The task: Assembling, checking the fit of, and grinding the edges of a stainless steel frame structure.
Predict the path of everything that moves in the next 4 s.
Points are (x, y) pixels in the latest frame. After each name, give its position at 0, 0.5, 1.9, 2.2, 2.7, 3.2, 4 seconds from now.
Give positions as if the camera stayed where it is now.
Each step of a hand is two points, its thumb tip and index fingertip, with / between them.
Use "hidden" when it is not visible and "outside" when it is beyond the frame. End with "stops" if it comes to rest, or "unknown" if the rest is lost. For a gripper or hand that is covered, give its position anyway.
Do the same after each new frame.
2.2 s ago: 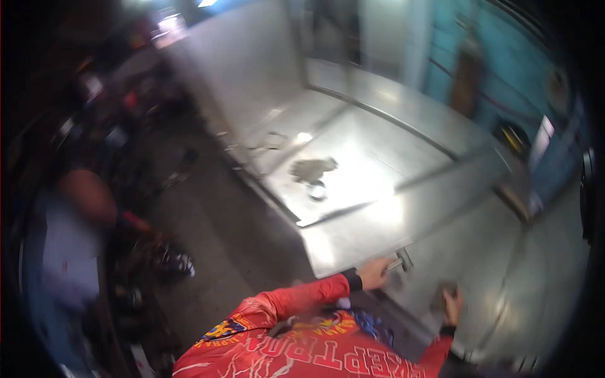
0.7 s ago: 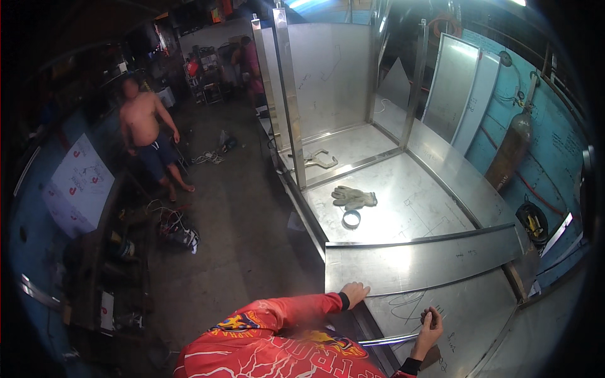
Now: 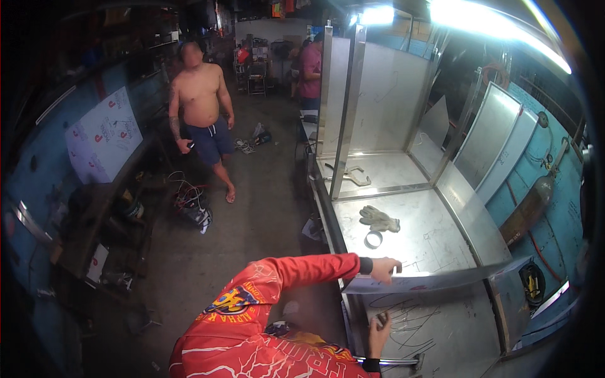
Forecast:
long stainless steel sheet strip with printed film: (440, 280) (422, 269) (399, 165) stops
teal angle grinder: hidden hidden (308, 104) (308, 104) (322, 115) (326, 121) (252, 153)
left hand: (388, 281)/(396, 273) (374, 273)/(374, 269) (274, 130)/(275, 129) (299, 126)/(300, 123) (321, 128)/(324, 121) (321, 130)/(327, 125) (246, 176)/(267, 182)
right hand: (375, 320)/(388, 313) (364, 321)/(356, 318) (312, 256)/(313, 262) (308, 252)/(308, 257) (274, 219)/(274, 225) (250, 218)/(249, 223) (252, 181)/(264, 200)

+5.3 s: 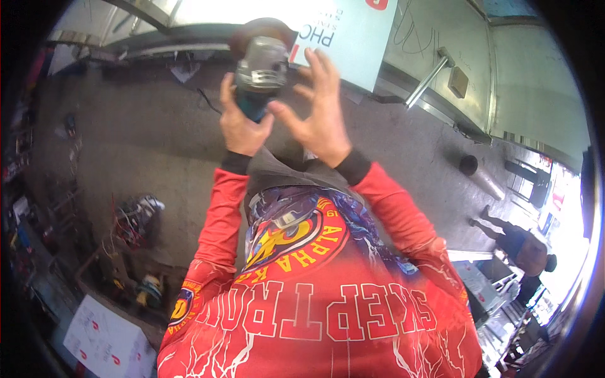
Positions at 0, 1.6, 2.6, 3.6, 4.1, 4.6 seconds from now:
long stainless steel sheet strip with printed film: (348, 28) (338, 40) (347, 24) (336, 36) outside outside
teal angle grinder: (257, 80) (271, 104) (337, 105) (369, 122) (209, 125) (106, 188)
left hand: (271, 107)/(230, 76) (277, 114)/(253, 106) (342, 122)/(325, 103) (353, 139)/(335, 119) (210, 116)/(216, 115) (115, 179)/(126, 165)
right hand: (282, 97)/(316, 48) (350, 48)/(354, 16) (363, 47)/(353, 15) (358, 49)/(353, 15) (368, 53)/(359, 19) (391, 64)/(382, 27)

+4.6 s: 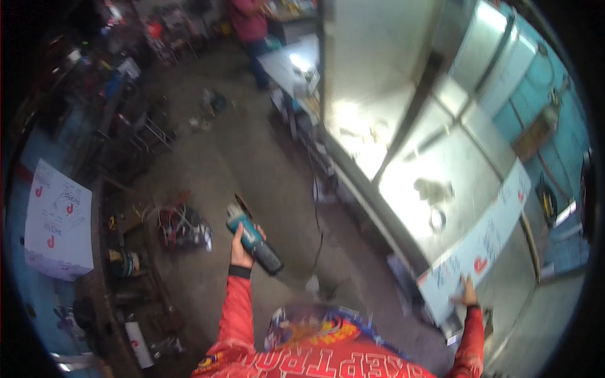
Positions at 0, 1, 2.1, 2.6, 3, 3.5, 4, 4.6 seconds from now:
teal angle grinder: (251, 236) (269, 67) (282, 65) stops
left hand: (241, 223)/(255, 225) (272, 77)/(278, 79) (281, 86)/(286, 76) (269, 95)/(269, 86) (268, 112)/(272, 102) (269, 133)/(270, 123) (247, 167)/(246, 160) (266, 183)/(269, 180)
right hand: (450, 303)/(464, 274) (409, 302)/(416, 301) (215, 258)/(217, 263) (206, 264)/(207, 270) (227, 261)/(229, 265) (279, 280)/(269, 278) (299, 283)/(297, 286) (294, 288)/(294, 289)

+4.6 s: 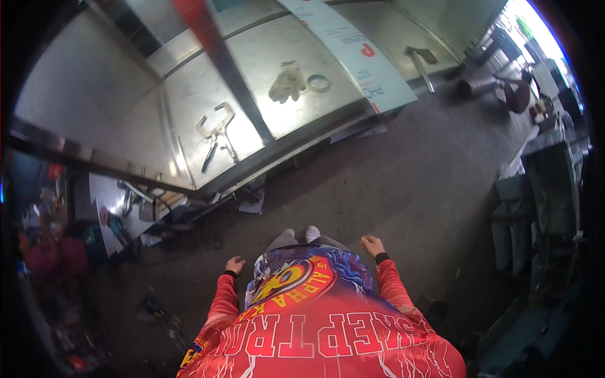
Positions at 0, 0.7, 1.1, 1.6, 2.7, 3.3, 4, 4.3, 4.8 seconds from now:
long stainless steel sheet strip with printed film: (350, 43) (350, 43) (351, 35) (354, 34) (361, 43) (351, 43) (338, 47) stops
left hand: (244, 261)/(239, 257) (342, 125)/(340, 123) (357, 91)/(342, 89) (357, 101)/(341, 103) (365, 123)/(345, 123) (369, 114)/(334, 106) (348, 127)/(315, 113) stops
right hand: (361, 237)/(360, 237) (416, 180)/(413, 177) (430, 109)/(427, 107) (400, 98)/(399, 103) (398, 123)/(397, 129) (418, 92)/(415, 83) (418, 104)/(415, 90) stops

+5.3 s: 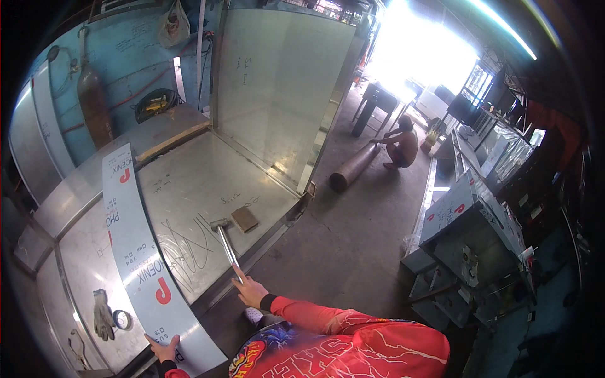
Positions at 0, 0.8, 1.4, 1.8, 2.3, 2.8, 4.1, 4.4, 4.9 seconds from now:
long stainless steel sheet strip with printed film: (135, 255) (134, 255) (138, 256) (143, 259) (144, 266) (144, 271) stops
left hand: (176, 340)/(142, 334) (166, 337)/(142, 332) (167, 338)/(143, 337) (173, 335)/(152, 337) outside outside outside outside outside
right hand: (241, 295)/(234, 279) (241, 294)/(239, 289) (241, 295)/(238, 289) (247, 291)/(242, 282) (246, 287)/(239, 279) (186, 319)/(182, 316) (272, 372)/(266, 372) (286, 366)/(279, 364) outside

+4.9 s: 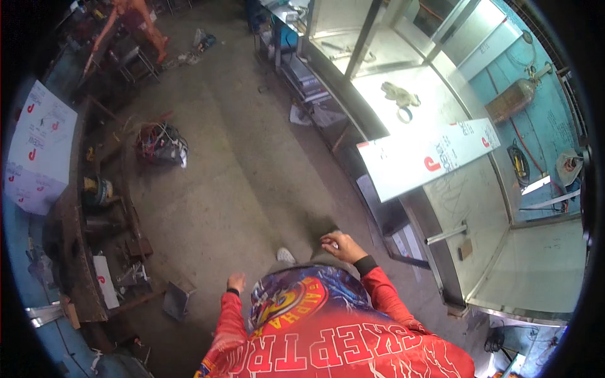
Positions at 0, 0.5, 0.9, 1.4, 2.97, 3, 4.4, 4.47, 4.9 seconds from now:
left hand: (242, 279)/(239, 275) (204, 243)/(203, 245) (213, 237)/(212, 237) (191, 175)/(192, 176) (262, 141)/(265, 146) (262, 144)/(266, 149) (357, 315)/(360, 315) (353, 323)/(356, 323) (304, 325)/(306, 322)
right hand: (320, 246)/(319, 240) (312, 210)/(312, 209) (275, 146)/(277, 148) (290, 145)/(293, 152) (175, 121)/(174, 120) (176, 125)/(175, 124) (191, 237)/(193, 241) (195, 238)/(198, 242) (200, 337)/(203, 337)

